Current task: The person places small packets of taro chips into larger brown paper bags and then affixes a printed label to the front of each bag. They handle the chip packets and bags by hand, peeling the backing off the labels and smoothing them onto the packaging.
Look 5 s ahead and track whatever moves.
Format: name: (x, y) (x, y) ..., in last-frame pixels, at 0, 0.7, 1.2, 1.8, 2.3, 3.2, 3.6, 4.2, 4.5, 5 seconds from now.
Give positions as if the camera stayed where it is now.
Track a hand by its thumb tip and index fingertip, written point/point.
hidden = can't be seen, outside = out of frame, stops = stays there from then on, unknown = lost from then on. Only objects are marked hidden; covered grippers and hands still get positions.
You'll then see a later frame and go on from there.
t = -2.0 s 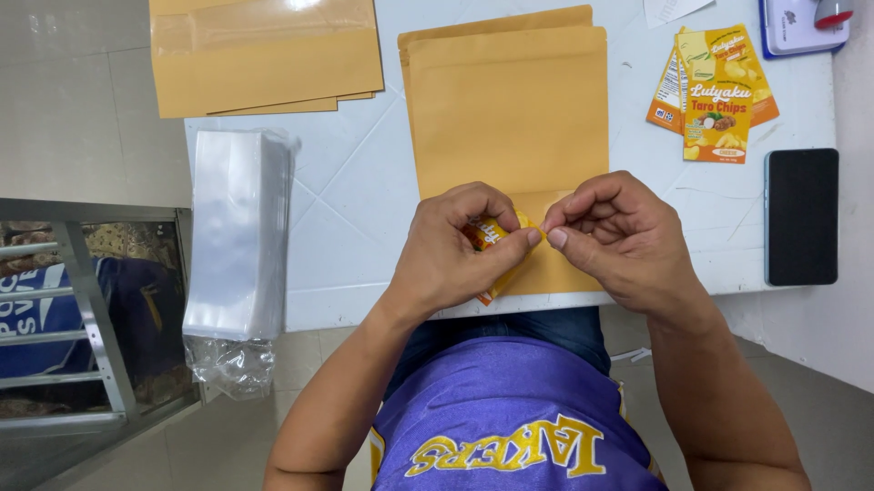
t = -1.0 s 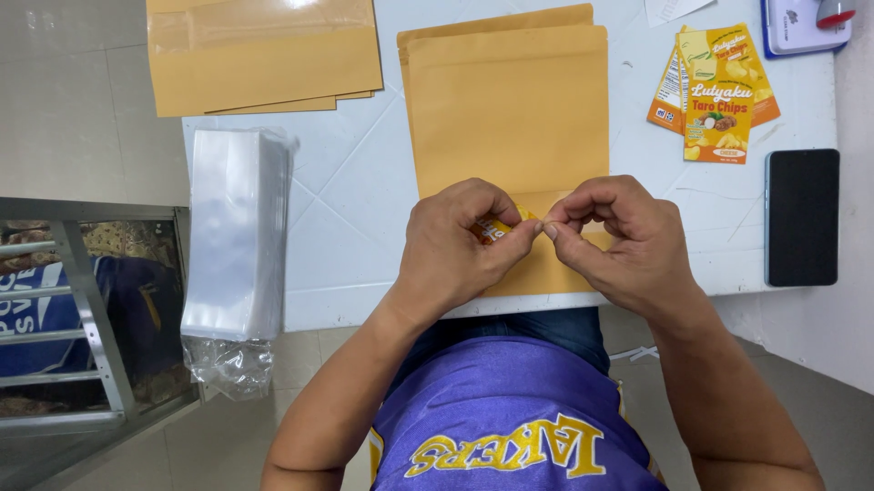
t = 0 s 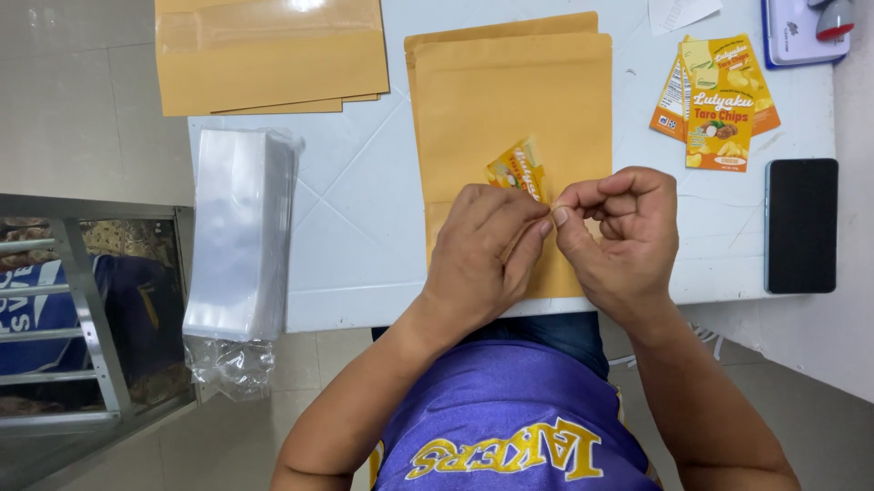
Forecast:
yellow taro chips label: (519, 177) (528, 233) (531, 228) (516, 134) (511, 133) (512, 134) stops
left hand: (544, 220)/(551, 214) (501, 218)/(507, 218) (531, 220)/(507, 179) (503, 139)/(465, 117) (502, 154)/(493, 140) (508, 170)/(498, 141) (510, 172)/(500, 142) (504, 171)/(489, 160) (504, 171)/(490, 160) (462, 143)/(462, 100)
right hand: (559, 211)/(607, 188) (576, 193)/(573, 184) (536, 233)/(525, 234) (528, 150)/(543, 148) (530, 153)/(556, 155) (535, 151)/(558, 156) (535, 153)/(559, 155) (521, 132)/(564, 123) (552, 74)/(581, 87) (539, 89)/(556, 95)

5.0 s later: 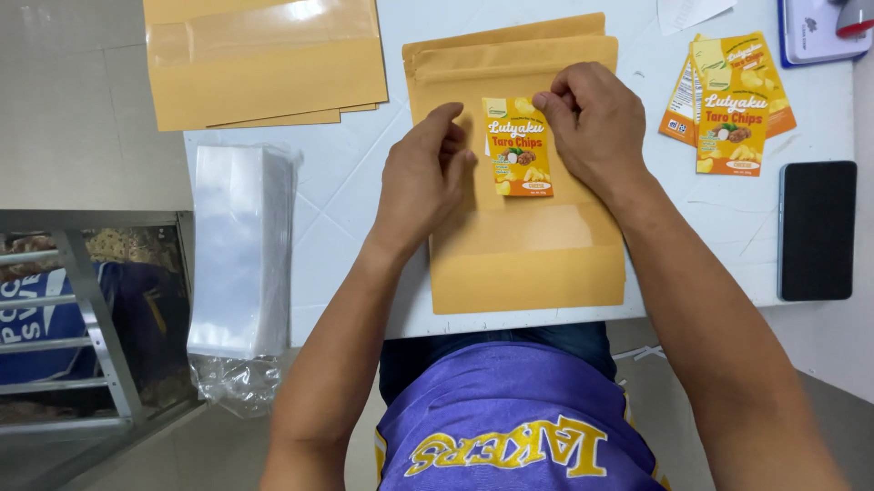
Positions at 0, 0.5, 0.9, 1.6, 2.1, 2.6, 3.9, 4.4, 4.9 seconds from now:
yellow taro chips label: (519, 147) (518, 146) (519, 146) (522, 142) (527, 115) (500, 105) (524, 178) (544, 213) (568, 250)
left hand: (464, 155)/(462, 110) (462, 158)/(460, 112) (462, 160)/(460, 113) (487, 141)/(507, 131) (491, 124)/(505, 110) (479, 126)/(480, 106) (520, 169)/(507, 140) (539, 227)/(511, 136) (580, 197)/(582, 199)
right hand: (542, 96)/(560, 102) (539, 96)/(559, 102) (545, 92)/(561, 101) (564, 78)/(571, 87) (569, 77)/(571, 85) (571, 71)/(575, 79) (544, 187)/(551, 166) (560, 202)/(586, 151) (579, 207)/(581, 194)

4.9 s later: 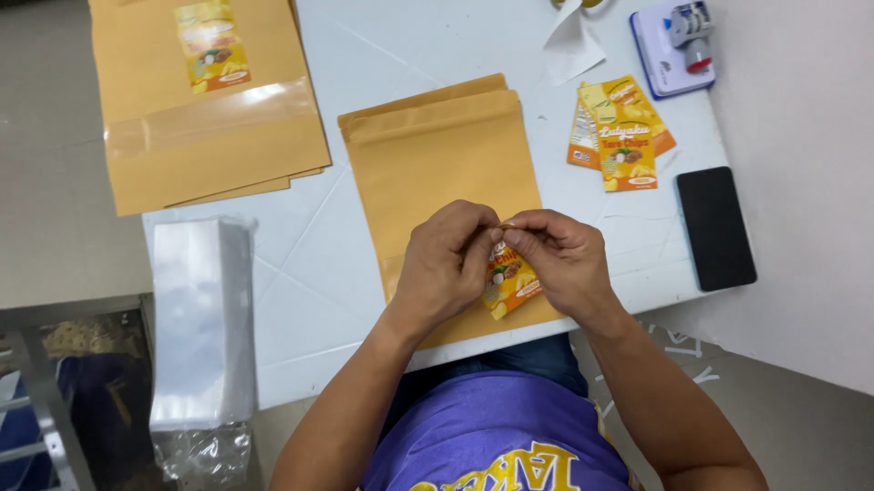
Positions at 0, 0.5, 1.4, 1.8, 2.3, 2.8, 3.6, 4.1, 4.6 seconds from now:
yellow taro chips label: (508, 276) (629, 146) (622, 151) stops
yellow taro chips label: (212, 46) (212, 46) (212, 46) (158, 33) outside (427, 211) (464, 252) (469, 263) (469, 265)
brown paper pouch with window: (208, 76) (208, 76) (198, 78) (154, 65) (129, 23) (418, 231) (453, 278) (456, 276) (459, 271)
left hand: (500, 227)/(502, 228) (381, 147)/(385, 137) (132, 107)/(78, 96) (57, 91)/(74, 83) outside (327, 203)/(343, 181) (401, 224)/(395, 188) (404, 207)/(398, 185) (402, 206)/(394, 190)
right hand: (506, 236)/(506, 224) (648, 110)/(655, 96) (349, 125)/(353, 89) (343, 133)/(350, 104) (373, 89)/(372, 28) (507, 232)/(503, 193) (440, 221)/(415, 208) (444, 237)/(442, 238) (468, 269)/(457, 267)

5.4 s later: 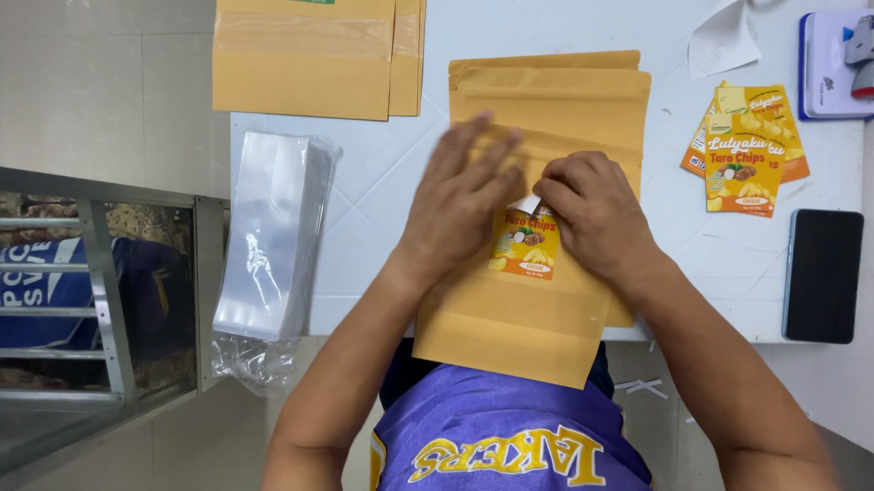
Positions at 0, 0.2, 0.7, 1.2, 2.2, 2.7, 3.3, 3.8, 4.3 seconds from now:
yellow taro chips label: (527, 241) (535, 245) (531, 246) (533, 246) (555, 284) (569, 302) (749, 272) (752, 236) (782, 235)
brown paper pouch with window: (526, 254) (529, 255) (530, 260) (531, 260) (537, 261) (537, 264) (535, 241) stops
white label backing paper: (722, 40) (722, 40) (722, 40) (722, 40) (722, 40) (722, 40) (722, 40) (722, 40) (732, 75)
left hand: (514, 183)/(520, 167) (525, 254)/(531, 182) (524, 291)/(528, 185) (522, 292)/(528, 185) (515, 313)/(529, 186) (505, 311)/(529, 183) (570, 151)/(540, 134) (753, 36)/outside (736, 46)/(721, 47)
right hand: (542, 193)/(541, 189) (548, 194)/(544, 191) (543, 219)/(549, 210) (553, 236)/(553, 228) (575, 309)/(583, 302) (618, 319)/(609, 326) (815, 265)/(846, 280) (803, 235)/(848, 223) (831, 234)/outside

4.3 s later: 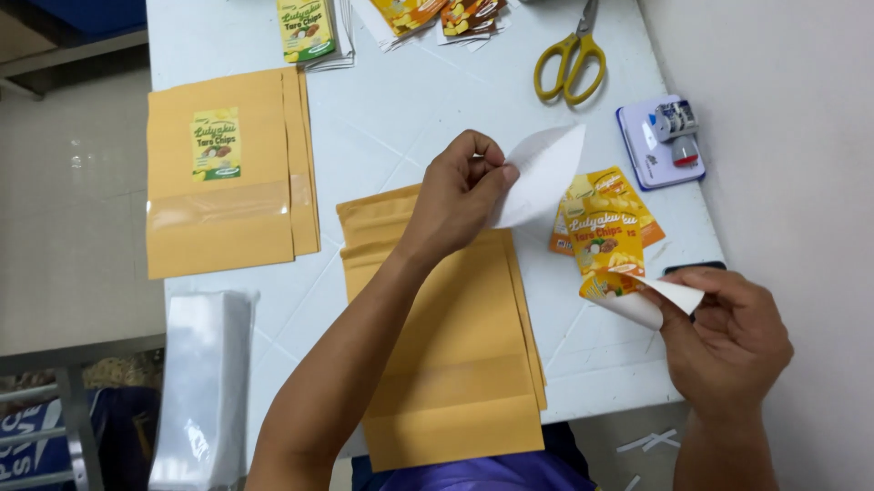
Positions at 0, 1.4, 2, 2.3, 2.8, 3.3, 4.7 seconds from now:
yellow taro chips label: (635, 295) (470, 338) (463, 340) (468, 339) (469, 332) (471, 332) (462, 339)
white label backing paper: (538, 177) (473, 276) (475, 290) (473, 296) (471, 297) (472, 296) (485, 323)
left hand: (508, 170)/(496, 173) (448, 289)/(463, 280) (443, 319)/(467, 319) (445, 331)/(480, 305) (441, 333)/(472, 326) (445, 329)/(477, 314) (439, 325)/(461, 335)
right hand: (647, 297)/(692, 277) (507, 306)/(501, 292) (475, 314)/(480, 307) (463, 315)/(470, 307) (461, 305)/(470, 300) (461, 306)/(469, 304) (477, 310)/(500, 262)

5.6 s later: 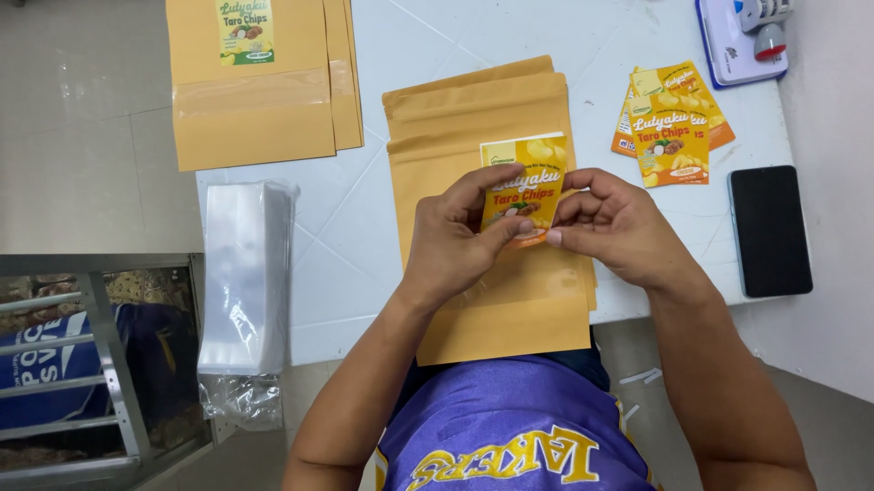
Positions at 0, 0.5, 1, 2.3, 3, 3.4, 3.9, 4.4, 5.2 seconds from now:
yellow taro chips label: (523, 190) (526, 184) (554, 169) (672, 104) (715, 102) (724, 104) (707, 108) (683, 116) (659, 122)
white label backing paper: (520, 187) (523, 182) (551, 166) (659, 92) (674, 102) (679, 105) (669, 110) (644, 109) (678, 113)
small stack of yellow and orange labels: (672, 102) (672, 102) (672, 102) (644, 94) (674, 75) stops
left hand: (533, 221)/(522, 164) (538, 235)/(516, 153) (532, 222)/(503, 141) (401, 235)/(379, 207) (400, 241)/(381, 206) (404, 244)/(383, 208) (406, 245)/(384, 208) (407, 239)/(383, 211) (404, 248)/(383, 208)
right hand: (551, 242)/(551, 190) (550, 238)/(546, 209) (581, 214)/(592, 194) (615, 142)/(696, 94) (661, 153)/(745, 79) (718, 140)/(776, 102) (713, 131)/(758, 90) (670, 125)/(689, 102) (654, 132)/(662, 117)

